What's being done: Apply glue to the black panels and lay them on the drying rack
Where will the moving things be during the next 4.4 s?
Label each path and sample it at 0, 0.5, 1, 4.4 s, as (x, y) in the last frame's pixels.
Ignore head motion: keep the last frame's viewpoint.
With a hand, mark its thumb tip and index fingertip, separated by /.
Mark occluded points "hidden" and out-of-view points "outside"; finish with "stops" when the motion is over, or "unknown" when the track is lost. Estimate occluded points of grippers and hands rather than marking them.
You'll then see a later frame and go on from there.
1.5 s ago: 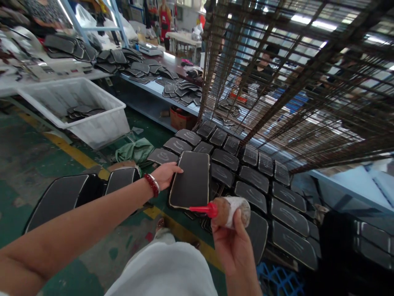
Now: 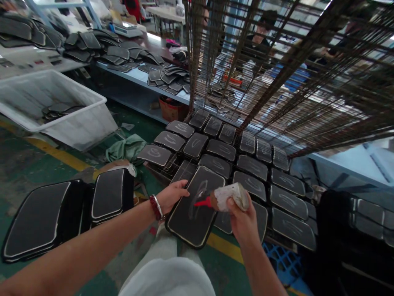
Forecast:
glue bottle with red nozzle: (228, 198) (234, 205) (256, 230) (255, 204)
black panel with pale edging: hidden (191, 182) (218, 175) (196, 202)
left hand: (191, 197)/(195, 187) (171, 192)/(172, 187) (197, 192)/(196, 187) unknown
right hand: (232, 197)/(238, 187) (240, 204)/(236, 202) (261, 227)/(258, 225) (266, 204)/(262, 196)

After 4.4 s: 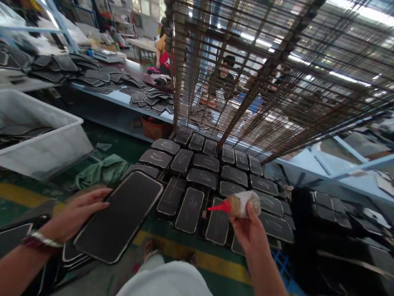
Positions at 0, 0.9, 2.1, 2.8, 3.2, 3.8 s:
glue bottle with red nozzle: (241, 205) (273, 206) (274, 216) (250, 217) (240, 229) (241, 234)
black panel with pale edging: hidden (173, 258) (176, 229) (174, 226) (174, 220) (170, 202)
right hand: (248, 202)/(245, 197) (279, 206)/(272, 192) (281, 214)/(278, 205) (254, 216)/(255, 207) (244, 232)/(247, 211) (244, 237)/(247, 215)

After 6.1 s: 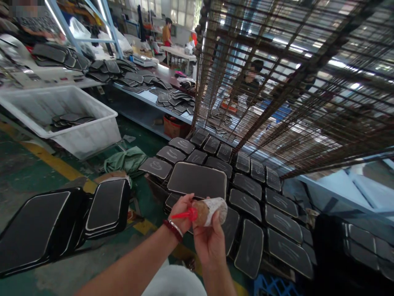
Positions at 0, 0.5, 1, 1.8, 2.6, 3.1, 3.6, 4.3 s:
glue bottle with red nozzle: (208, 212) (224, 217) (238, 204) (260, 196) (242, 213) (232, 224) (227, 232) (222, 214)
black panel with pale edging: (183, 182) (193, 198) (174, 197) (174, 208) (173, 213) (173, 210) (173, 201) (178, 196)
right hand: (217, 210)/(214, 201) (231, 210)/(220, 200) (245, 196)/(237, 188) (265, 194)/(266, 188) (246, 212)/(247, 200) (235, 226)/(240, 208) (230, 238)/(236, 216) (229, 211)/(226, 204)

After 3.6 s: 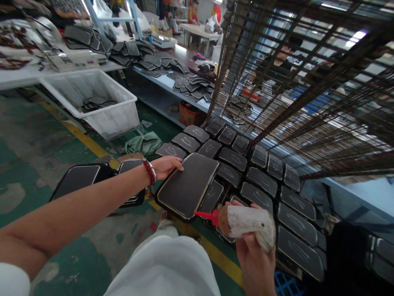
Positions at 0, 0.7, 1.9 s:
glue bottle with red nozzle: (244, 223) (238, 205) (246, 198)
black panel with pale edging: (188, 185) (193, 181) (197, 196)
left hand: (182, 172)/(189, 167) (183, 175)/(186, 167) (192, 185)/(197, 178)
right hand: (248, 229)/(254, 209) (246, 203)/(243, 195) (249, 201)/(257, 192)

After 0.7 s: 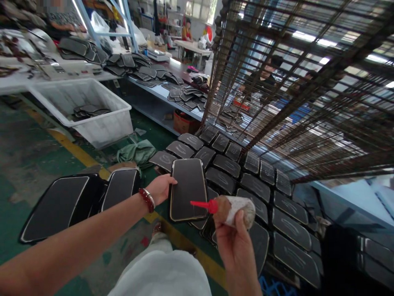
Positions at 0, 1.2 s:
glue bottle with red nozzle: (233, 211) (240, 204)
black panel with pale edging: (188, 189) (193, 204)
left hand: (178, 184)/(181, 175) (187, 194)/(192, 186)
right hand: (240, 209)/(237, 201) (242, 207)/(250, 197)

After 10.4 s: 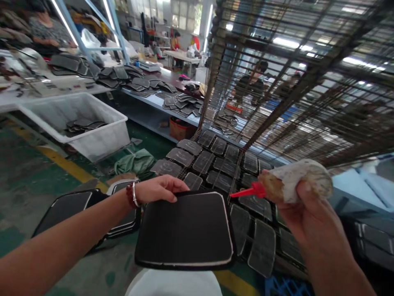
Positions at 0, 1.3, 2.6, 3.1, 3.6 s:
glue bottle with red nozzle: (292, 183) (315, 217) (294, 212) (277, 213) (270, 218)
black panel with pale edging: (185, 229) (200, 231) (208, 210) (208, 207) (207, 199)
left hand: (177, 204)/(192, 198) (196, 201)/(209, 197) (201, 188)/(205, 178) (202, 185)/(205, 176) (201, 181)/(202, 174)
right hand: (300, 179)/(293, 167) (326, 219)/(314, 196) (300, 209)/(299, 204) (282, 210)/(281, 204) (274, 219)/(274, 206)

